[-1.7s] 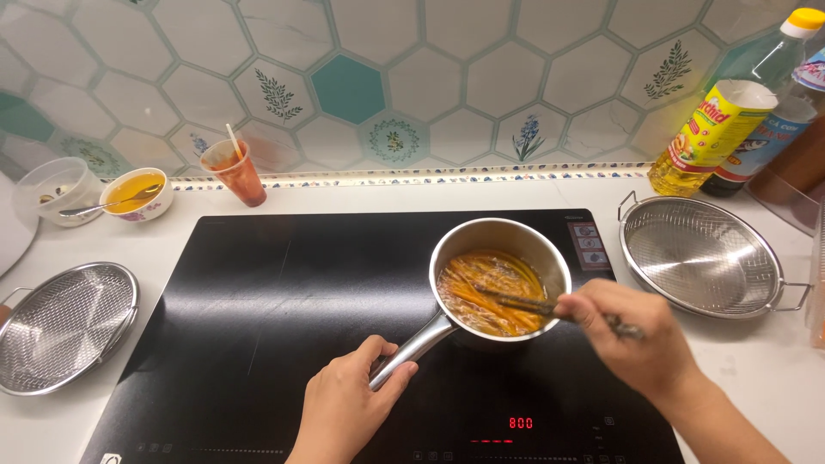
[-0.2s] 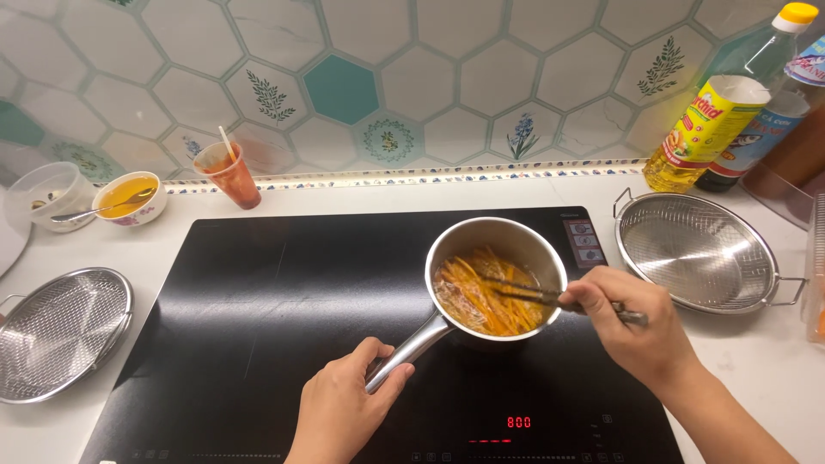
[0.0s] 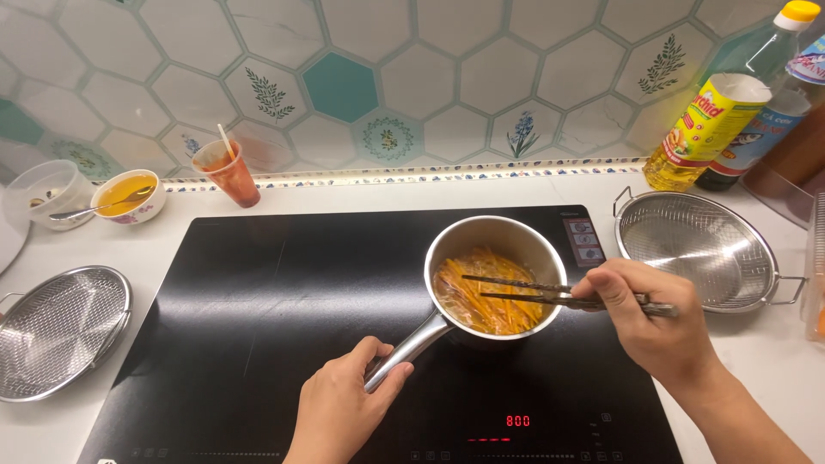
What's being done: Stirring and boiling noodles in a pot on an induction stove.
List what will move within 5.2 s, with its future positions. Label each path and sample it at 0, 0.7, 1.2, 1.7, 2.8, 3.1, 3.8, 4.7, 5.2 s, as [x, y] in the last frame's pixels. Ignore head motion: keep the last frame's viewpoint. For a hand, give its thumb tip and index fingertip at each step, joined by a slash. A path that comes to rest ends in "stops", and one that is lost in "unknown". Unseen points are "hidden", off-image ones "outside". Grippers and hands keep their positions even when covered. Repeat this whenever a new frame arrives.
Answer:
pair of dark chopsticks: [570, 295] [573, 293] [573, 297] [583, 282] [592, 290] [551, 315] [580, 298] [572, 297] [596, 286]
right hand: [595, 276]/[584, 288] [583, 278]/[578, 287] [576, 284]/[577, 290] [582, 269]/[580, 276] [604, 262]/[596, 261] [554, 299]/[549, 304] [596, 268]/[586, 277] [580, 280]/[572, 281] [602, 265]/[596, 271]

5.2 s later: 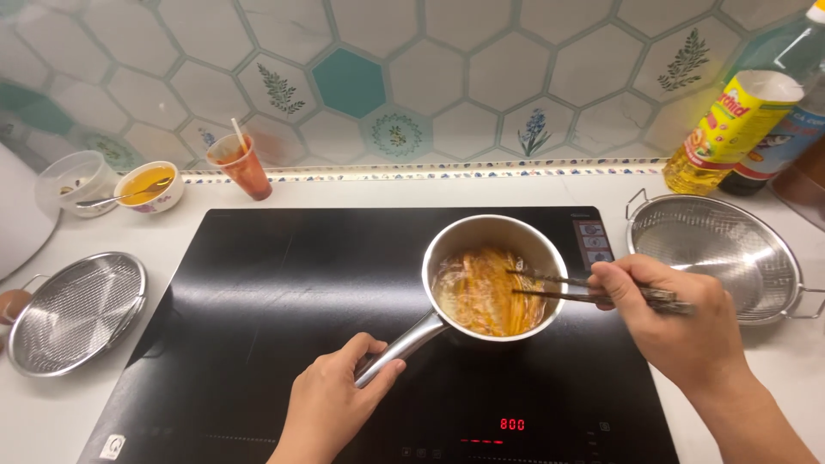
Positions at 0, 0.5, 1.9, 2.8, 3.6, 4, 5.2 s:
pair of dark chopsticks: [597, 293] [586, 297] [565, 287] [570, 295] [582, 291] [591, 288] [576, 299]
right hand: [603, 271]/[599, 277] [596, 274]/[587, 278] [563, 272]/[559, 274] [582, 273]/[572, 280] [583, 271]/[579, 271] [594, 267]/[590, 264] [585, 276]/[577, 280]

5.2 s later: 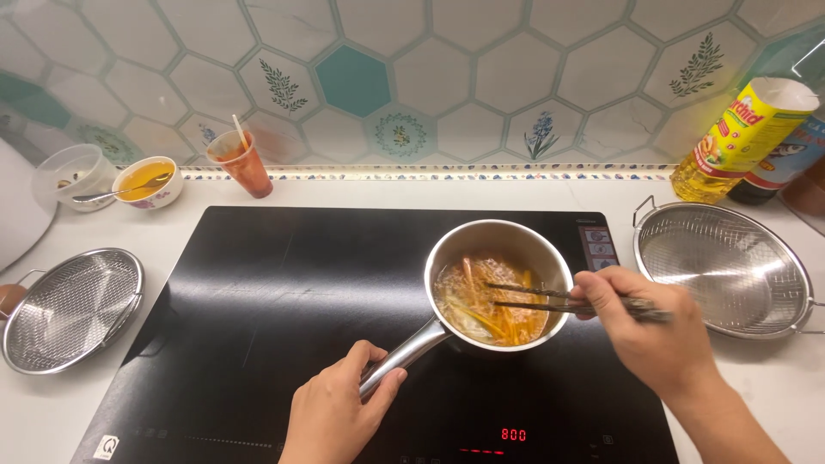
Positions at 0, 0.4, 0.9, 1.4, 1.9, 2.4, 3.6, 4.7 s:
right hand: [587, 282]/[579, 285] [596, 289]/[581, 296] [575, 300]/[566, 305] [597, 288]/[587, 291] [587, 296]/[576, 298] [591, 291]/[584, 293] [580, 297]/[567, 302] [567, 294]/[567, 297]

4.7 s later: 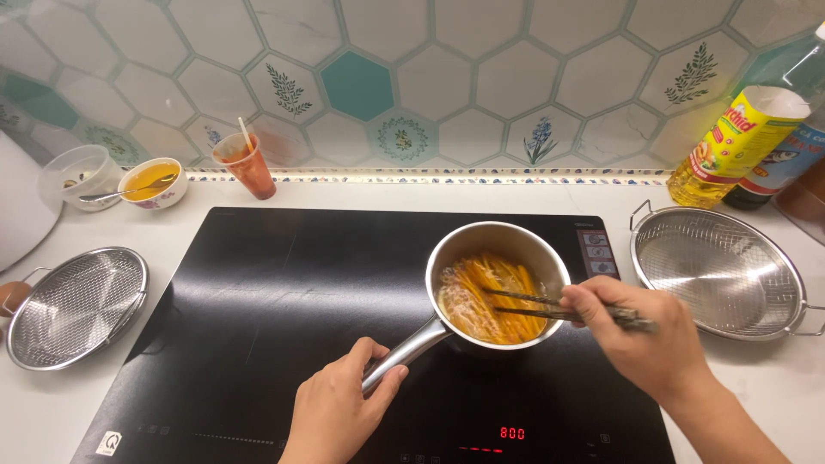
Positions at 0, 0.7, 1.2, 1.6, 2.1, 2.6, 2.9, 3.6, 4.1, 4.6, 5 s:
pair of dark chopsticks: [571, 311] [576, 306] [582, 296] [568, 311] [606, 293] [605, 294] [587, 306] [593, 304] [591, 298] [576, 309] [598, 294]
left hand: [401, 370]/[382, 359] [399, 370]/[382, 358] [400, 371]/[381, 360] [400, 370]/[382, 360] [399, 369]/[380, 359] [400, 370]/[381, 358] [401, 370]/[382, 343] outside/[495, 443] [418, 369]/[397, 346] [398, 369]/[380, 335] [396, 369]/[383, 334]
right hand: [569, 293]/[568, 295] [585, 288]/[576, 292] [582, 280]/[580, 281] [577, 293]/[569, 299] [613, 272]/[607, 273] [613, 273]/[608, 277] [593, 286]/[587, 287] [602, 282]/[596, 284] [600, 280]/[592, 283] [590, 291]/[578, 295] [597, 276]/[595, 273]

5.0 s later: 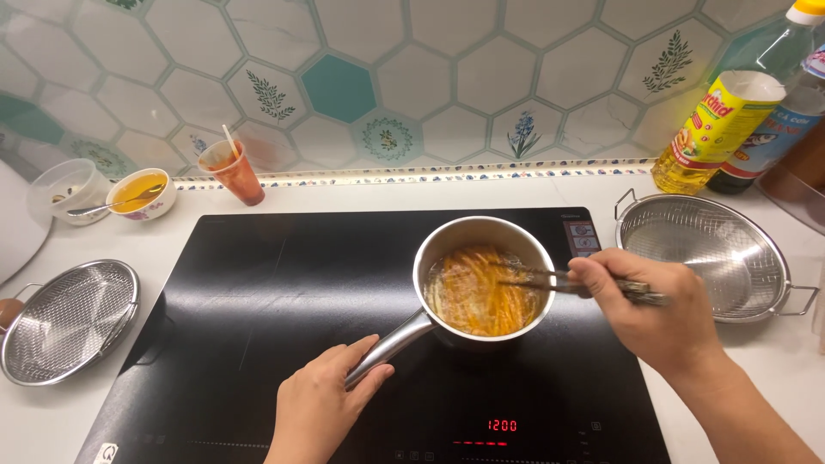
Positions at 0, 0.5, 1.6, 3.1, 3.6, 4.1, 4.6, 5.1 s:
pair of dark chopsticks: [580, 285] [561, 294] [546, 299] [560, 291] [563, 295] [559, 298] [572, 287] [563, 290]
right hand: [578, 268]/[577, 265] [565, 279]/[559, 281] [561, 281]/[550, 289] [563, 273]/[560, 277] [569, 274]/[563, 280] [551, 280]/[555, 287] [577, 268]/[571, 272] [568, 271]/[564, 275]

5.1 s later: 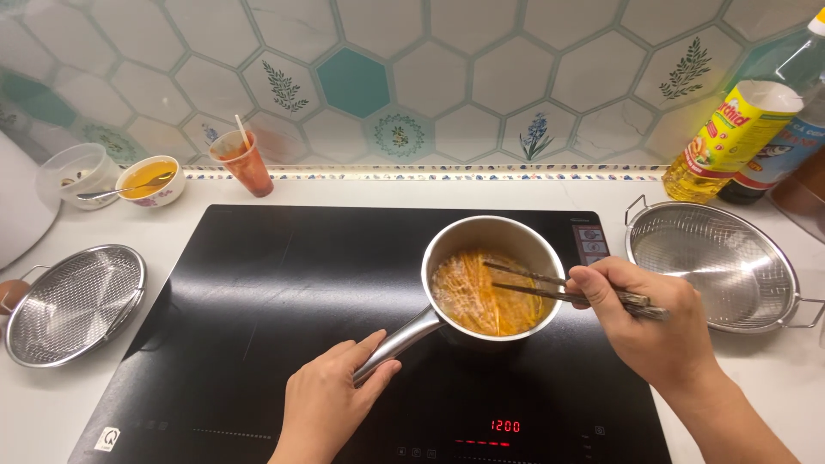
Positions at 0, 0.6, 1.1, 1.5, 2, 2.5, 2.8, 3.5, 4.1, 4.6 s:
pair of dark chopsticks: [575, 293] [581, 295] [580, 294] [575, 301] [571, 296] [564, 300] [581, 293] [581, 300] [576, 303] [599, 298]
right hand: [581, 274]/[576, 278] [583, 275]/[582, 275] [588, 271]/[583, 276] [574, 277]/[577, 288] [573, 274]/[570, 284] [577, 277]/[568, 285] [587, 272]/[580, 284] [593, 277]/[584, 281] [589, 285]/[578, 295] [613, 277]/[605, 289]

